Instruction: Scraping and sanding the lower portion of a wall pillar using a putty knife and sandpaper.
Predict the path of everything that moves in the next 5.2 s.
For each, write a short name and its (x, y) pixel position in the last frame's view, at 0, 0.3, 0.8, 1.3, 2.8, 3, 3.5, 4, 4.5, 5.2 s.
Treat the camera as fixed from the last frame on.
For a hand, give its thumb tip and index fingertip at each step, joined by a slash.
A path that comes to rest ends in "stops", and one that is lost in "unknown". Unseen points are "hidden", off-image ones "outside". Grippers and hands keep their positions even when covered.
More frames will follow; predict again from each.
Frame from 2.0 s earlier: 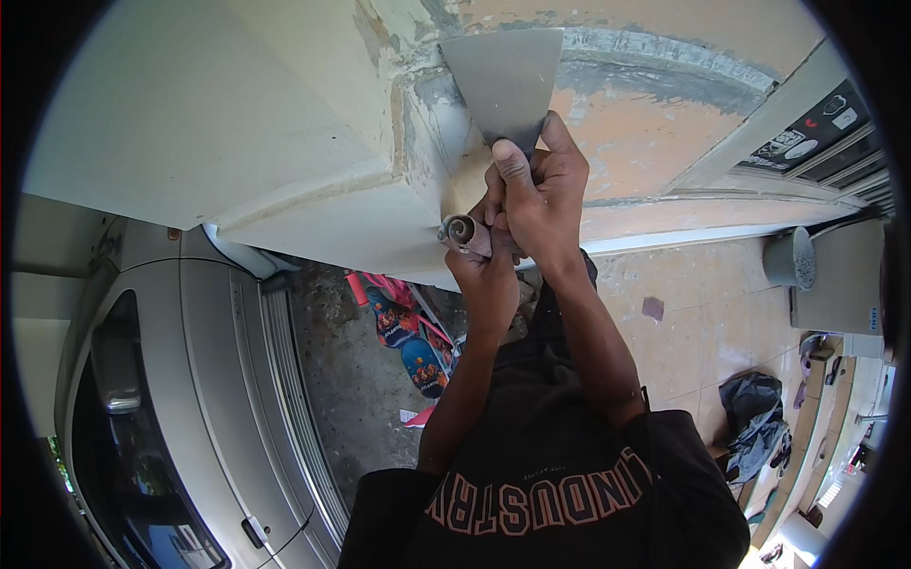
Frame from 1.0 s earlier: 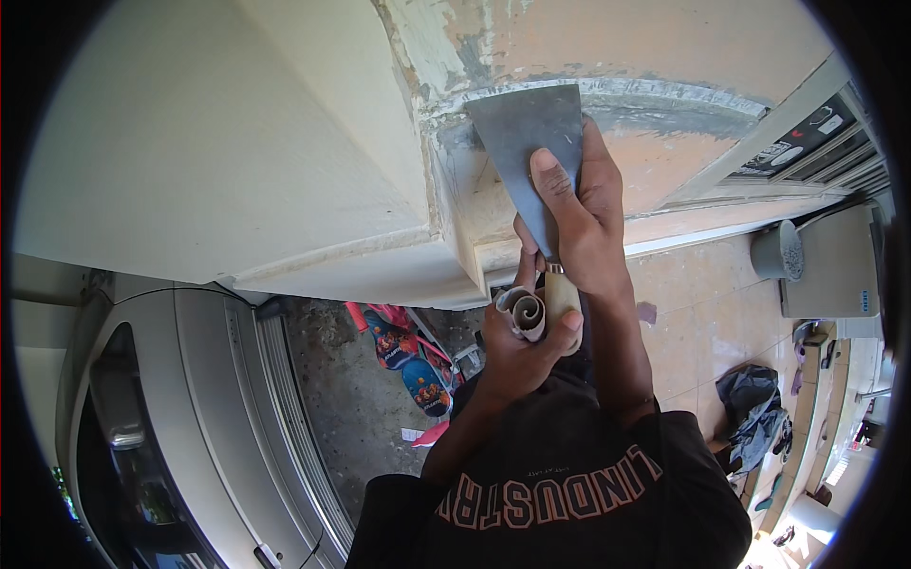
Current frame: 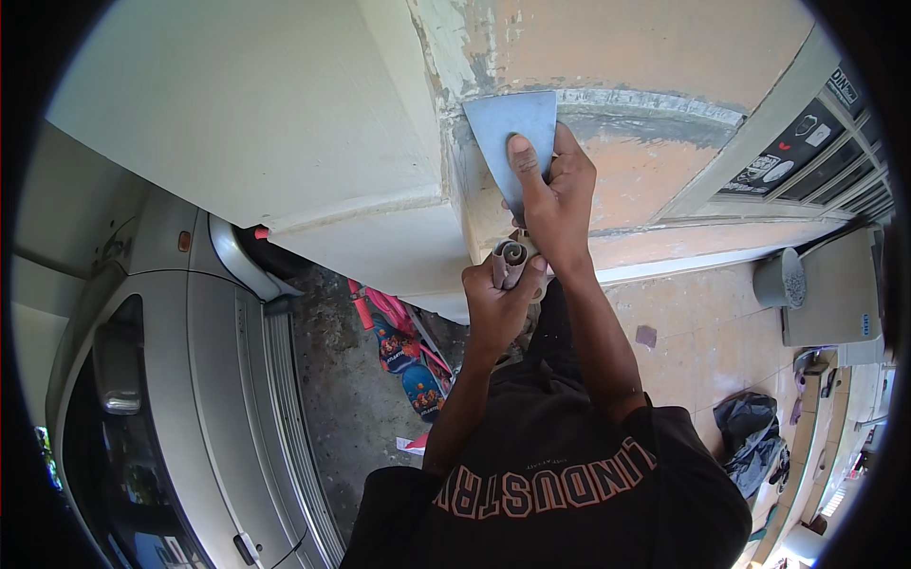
metal putty knife with cream handle: (518, 178) (538, 224) (539, 229) (540, 212) (511, 209) (509, 212) (509, 185) (506, 196) (505, 194) (510, 207)
rolled reddish sandpaper: (508, 263) (502, 301) (474, 295) (503, 293) (474, 279) (474, 284) (496, 270) (492, 283) (485, 279) (480, 296)
left hand: (541, 259)/(530, 271) (556, 303)/(540, 270) (530, 300)/(538, 259) (551, 296)/(523, 250) (512, 280)/(493, 246) (513, 277)/(494, 245) (526, 257)/(500, 228) (523, 264)/(503, 241) (517, 259)/(495, 234) (528, 286)/(511, 258)
right hand: (518, 139)/(520, 140) (534, 151)/(533, 141) (545, 151)/(569, 119) (548, 150)/(572, 107) (518, 153)/(517, 163) (514, 155)/(515, 166) (514, 140)/(517, 151) (510, 145)/(514, 157) (511, 141)/(512, 147) (506, 141)/(507, 150)

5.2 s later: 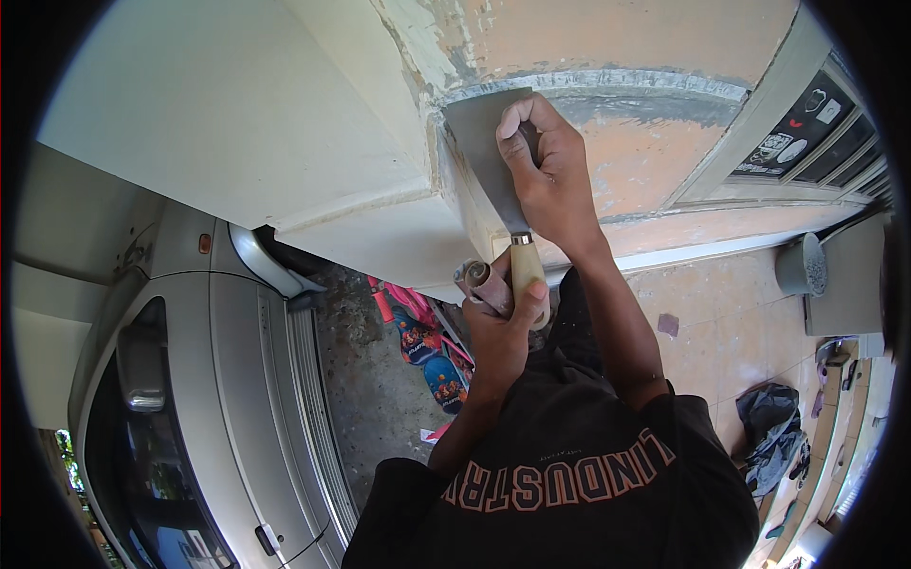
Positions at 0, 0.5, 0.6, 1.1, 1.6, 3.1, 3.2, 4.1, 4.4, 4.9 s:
metal putty knife with cream handle: (508, 196) (507, 205) (512, 206) (516, 205) (527, 198) (572, 167) (573, 179) (563, 147) (572, 158) (572, 151)
rolled reddish sandpaper: (484, 286) (476, 297) (484, 298) (477, 296) (499, 286) (512, 180) (502, 171) (506, 142) (514, 150) (513, 142)
left hand: (530, 275)/(515, 247) (530, 293)/(529, 267) (529, 289)/(528, 265) (530, 285)/(521, 259) (544, 276)/(535, 254) (573, 182)/(567, 185) (560, 172)/(560, 175) (547, 128)/(545, 144) (556, 134)/(554, 152) (556, 131)/(557, 148)
right hand: (499, 130)/(501, 139) (506, 132)/(505, 134) (501, 134)/(504, 136) (518, 132)/(535, 136) (527, 126)/(546, 129) (589, 270)/(597, 204) (585, 270)/(597, 201) (558, 203)/(569, 162) (564, 221)/(570, 182) (564, 215)/(569, 179)

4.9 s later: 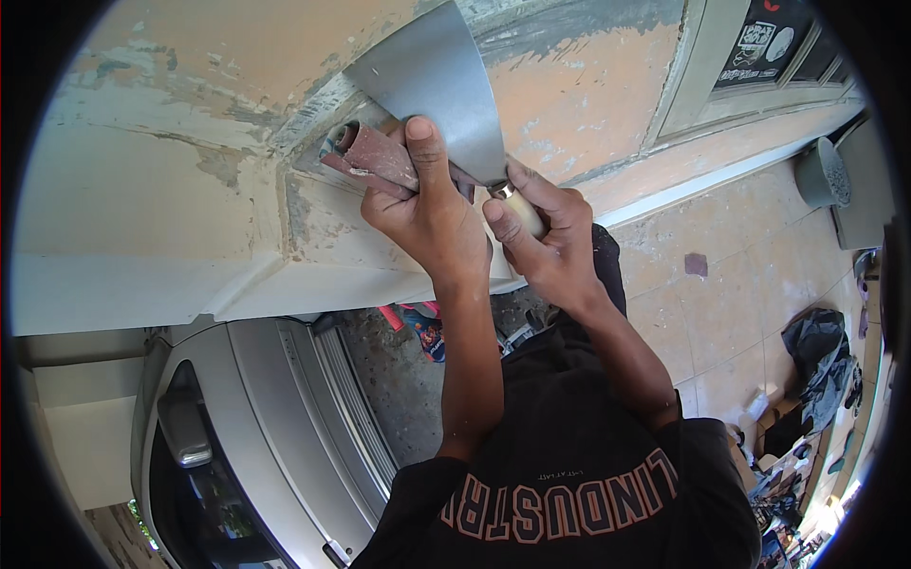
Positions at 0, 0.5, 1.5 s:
metal putty knife with cream handle: (464, 131) (461, 142) (488, 178)
rolled reddish sandpaper: (372, 158) (369, 167) (378, 195)
left hand: (413, 122)/(440, 135) (416, 133)/(427, 141) (430, 152)/(454, 174)
right hand: (484, 210)/(484, 160) (484, 222)/(482, 166) (523, 291)/(526, 194)

